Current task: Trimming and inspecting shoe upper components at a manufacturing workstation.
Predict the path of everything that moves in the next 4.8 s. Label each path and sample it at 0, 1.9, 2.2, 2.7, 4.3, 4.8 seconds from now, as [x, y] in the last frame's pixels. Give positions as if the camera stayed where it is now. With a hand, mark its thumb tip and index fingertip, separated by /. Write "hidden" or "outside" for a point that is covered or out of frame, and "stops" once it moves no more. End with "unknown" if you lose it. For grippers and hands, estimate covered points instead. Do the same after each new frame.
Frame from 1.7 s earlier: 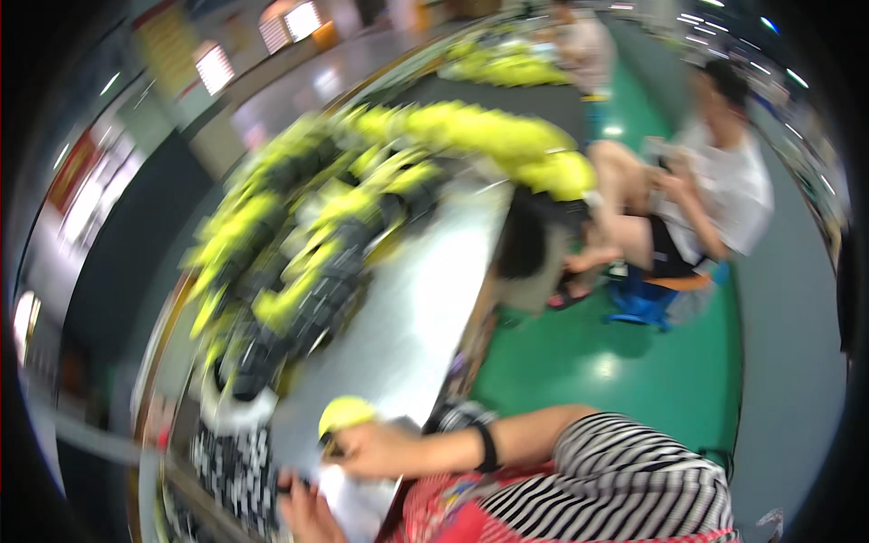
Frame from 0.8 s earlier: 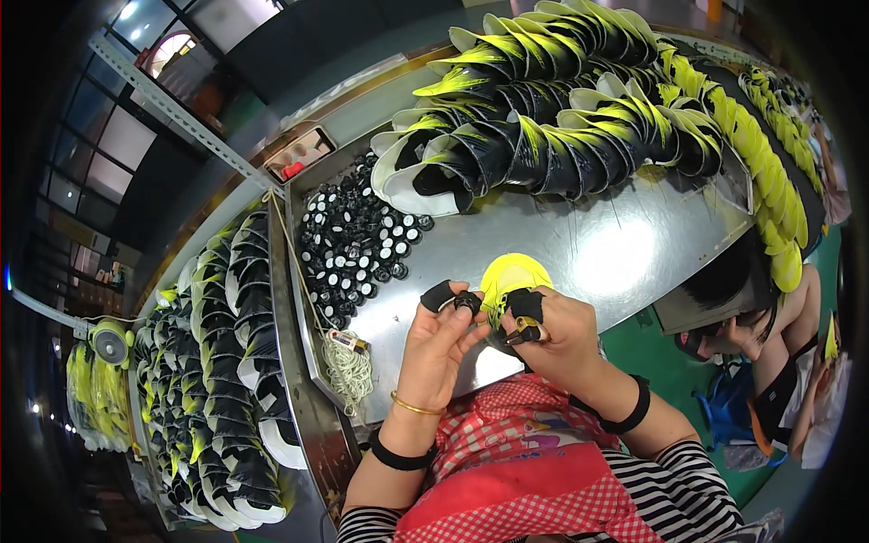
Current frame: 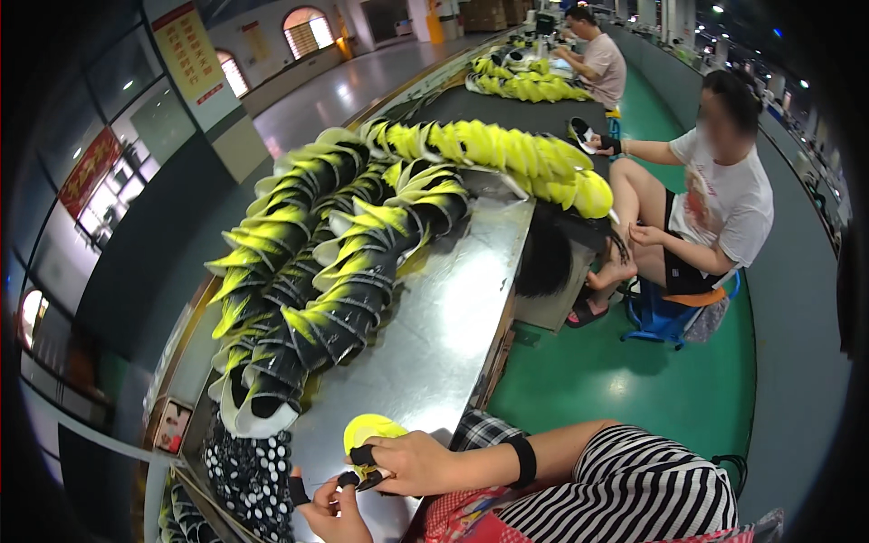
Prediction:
yellow and black shoe upper: [372, 443] [377, 466] [376, 463] [382, 464] [380, 472] [389, 474]
small yellow-handled pliers: [371, 478] [408, 482] [418, 461] [406, 408] [388, 446] [388, 442]
left hand: [344, 492]/[309, 475] [346, 479]/[337, 460] [364, 476]/[344, 457] [397, 482]/[375, 472] [360, 458]/[355, 459] [378, 458]/[374, 459]
right hand: [371, 483]/[373, 465] [398, 472]/[388, 464] [391, 473]/[398, 456] [380, 434]/[391, 430] [399, 449]/[404, 433] [400, 434]/[396, 424]

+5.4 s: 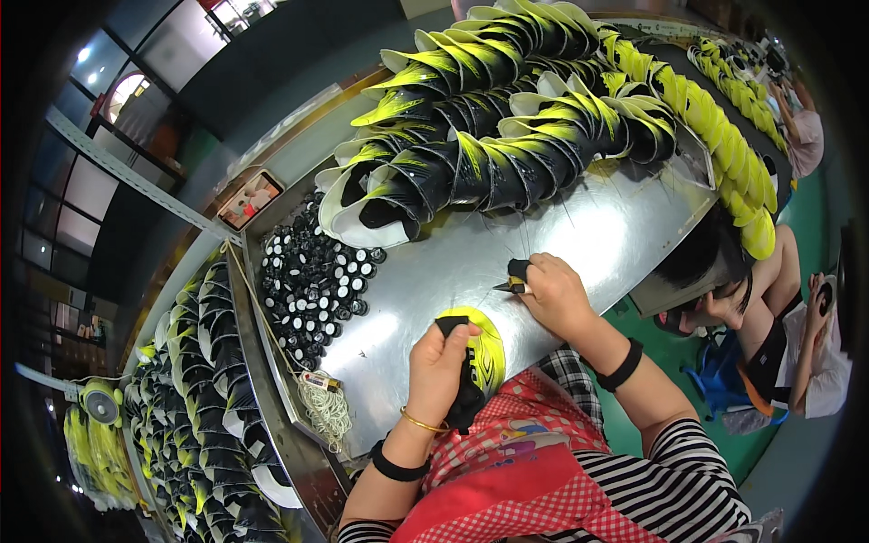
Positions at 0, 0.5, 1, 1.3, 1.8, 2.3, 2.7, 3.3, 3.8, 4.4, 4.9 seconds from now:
yellow and black shoe upper: [478, 358] [480, 354] [475, 357] [476, 355] [471, 361] [465, 364] [464, 365] [462, 366] [456, 361] [458, 363] [461, 367]
small yellow-handled pliers: [515, 286] [520, 294] [522, 314] [506, 332] [501, 325] [522, 305] [502, 298] [500, 312] [501, 331] [498, 344] [495, 368]
left hand: [462, 329]/[474, 334] [474, 319]/[473, 314] [474, 326]/[475, 322] [469, 320]/[469, 318] [481, 332]/[478, 332] [483, 341]/[497, 345] [475, 320]/[503, 334] [476, 326]/[501, 349] [478, 339]/[496, 372] [487, 351]/[493, 384] [474, 322]/[497, 320]
right hand: [520, 292]/[523, 280] [499, 301]/[504, 295] [491, 329]/[496, 318] [505, 329]/[506, 317] [519, 317]/[519, 314] [533, 305]/[537, 302] [510, 293]/[504, 284] [502, 313]/[499, 297] [504, 324]/[490, 334] [508, 328]/[495, 338] [483, 383]/[479, 371]

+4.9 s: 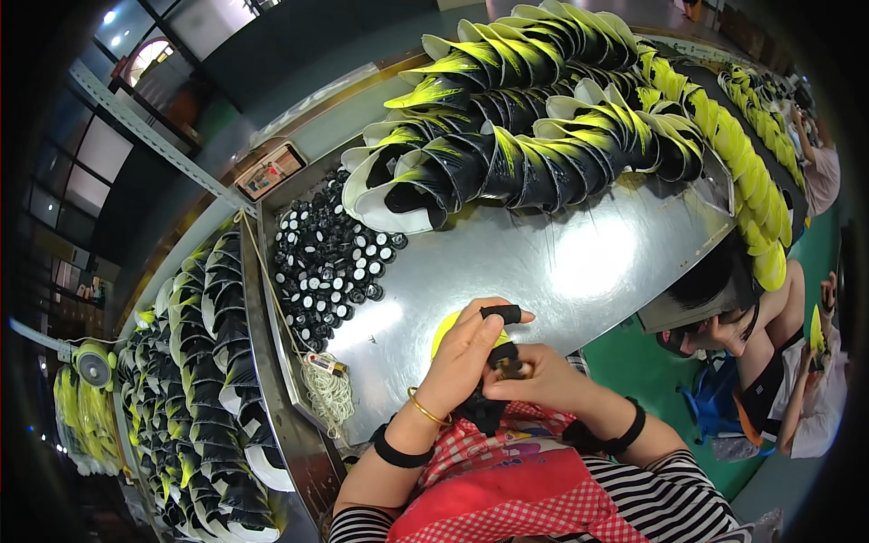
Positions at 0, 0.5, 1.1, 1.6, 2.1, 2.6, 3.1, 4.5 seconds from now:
yellow and black shoe upper: [475, 364] [494, 355] [482, 337] [465, 339] [493, 390] [507, 375] [507, 371] [401, 360]
small yellow-handled pliers: [508, 368] [537, 328] [531, 351] [510, 359] [510, 342] [534, 327] [577, 302] [468, 366]
left hand: [494, 320]/[515, 320] [503, 372]/[496, 352] [464, 308]/[468, 308] [455, 303]/[454, 305] [476, 342]/[483, 334] [496, 394]/[498, 372] [497, 400]/[510, 374] [418, 392]/[425, 368]
right hand: [495, 382]/[492, 370] [510, 341]/[512, 338] [495, 360]/[495, 340] [481, 369]/[476, 344] [499, 347]/[492, 330] [513, 330]/[514, 314] [543, 297]/[551, 276] [455, 373]/[448, 339]

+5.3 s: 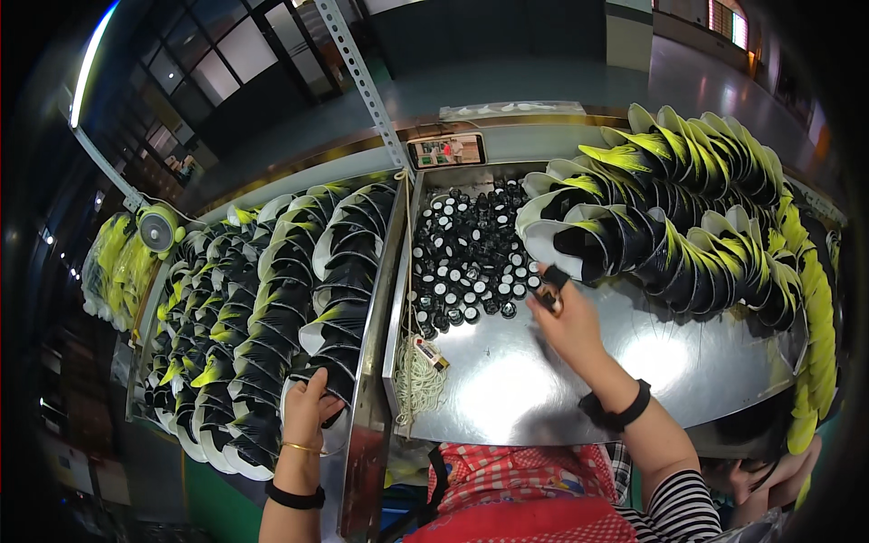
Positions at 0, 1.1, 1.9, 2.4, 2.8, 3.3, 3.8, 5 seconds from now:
yellow and black shoe upper: [315, 387] [316, 421] [325, 430] stops
yellow and black shoe upper: [562, 246] [556, 265] [590, 384] [579, 368] [551, 370] stops
small yellow-handled pliers: [546, 296] [571, 254] [607, 436] [593, 411] [578, 388] [563, 396] [561, 405] [567, 407]
round black lacing dial: hidden hidden [550, 342] [519, 338] [509, 358] [525, 358] [533, 363] [544, 368]
left hand: [321, 372]/[326, 383] [330, 415]/[333, 427] [574, 393]/[578, 390] [524, 347]/[517, 334] [505, 359]/[506, 340] [515, 363]/[521, 347] [521, 364]/[527, 350] [532, 370]/[542, 360]
right hand: [532, 305]/[541, 273] [559, 257]/[580, 262] [610, 428]/[606, 416] [569, 417]/[572, 412] [541, 392]/[546, 376] [551, 388]/[561, 384] [548, 399]/[564, 390] [550, 405]/[569, 395]

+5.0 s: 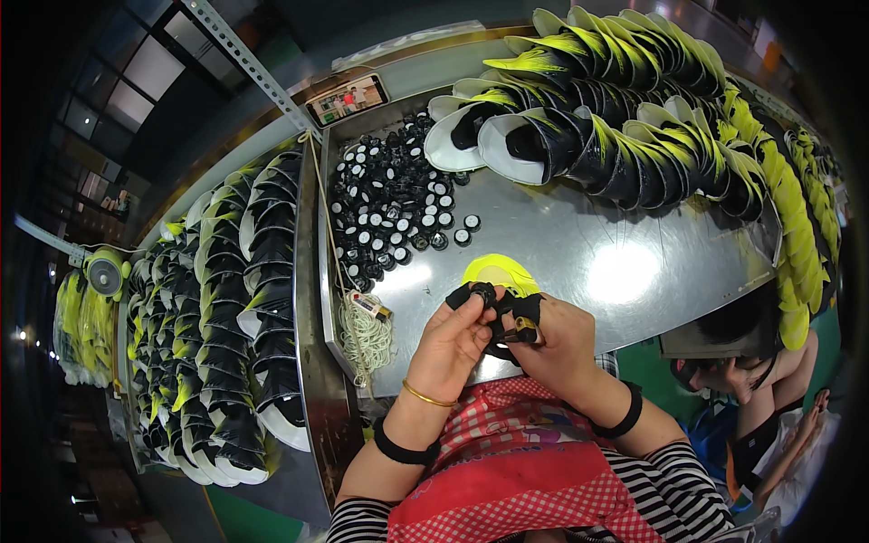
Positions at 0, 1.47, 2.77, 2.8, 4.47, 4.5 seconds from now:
yellow and black shoe upper: [500, 296] [508, 303] [511, 308] stops
small yellow-handled pliers: [521, 333] [548, 333] [553, 332] [553, 332] [560, 305] [554, 305]
left hand: [473, 300]/[483, 287] [513, 324]/[512, 309] [491, 306]/[490, 278] [491, 305]/[490, 278] [514, 322]/[502, 287] [515, 327]/[505, 291]
right hand: [503, 334]/[520, 319] [546, 339]/[542, 320] [533, 320]/[545, 316] [533, 320]/[545, 317] [529, 311]/[539, 308] [529, 313]/[538, 308]

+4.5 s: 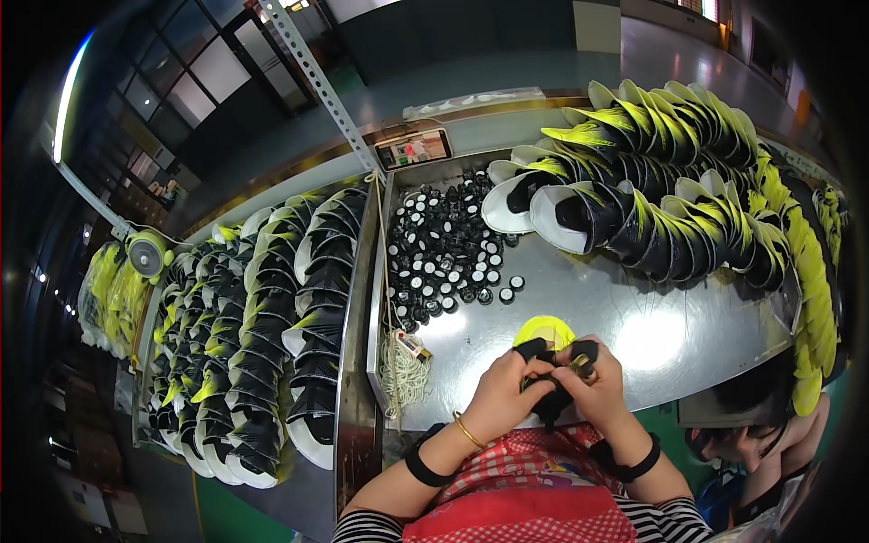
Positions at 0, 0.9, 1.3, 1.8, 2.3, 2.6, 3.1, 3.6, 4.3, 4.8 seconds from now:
yellow and black shoe upper: [546, 364] [554, 372] [553, 373] [554, 377] [555, 380] stops
small yellow-handled pliers: [581, 365] [594, 364] [596, 356] [571, 368] [581, 355] [597, 336] [607, 348] [605, 365] [586, 360] [586, 365]
left hand: [544, 381]/[539, 348] [566, 356]/[564, 355] [551, 345]/[551, 343] [558, 352]/[556, 352] [560, 363]/[563, 362] [553, 362]/[560, 369] [563, 357]/[560, 354] [564, 354]/[564, 352] [565, 363]/[563, 363] [565, 370]/[564, 371]
right hand: [558, 370]/[567, 366] [588, 347]/[593, 344] [568, 358]/[575, 353] [582, 371]/[593, 364] [590, 361]/[600, 353] [605, 344]/[611, 336] [589, 350]/[595, 343] [577, 366]/[584, 359] [599, 365]/[604, 361] [600, 369]/[605, 365]

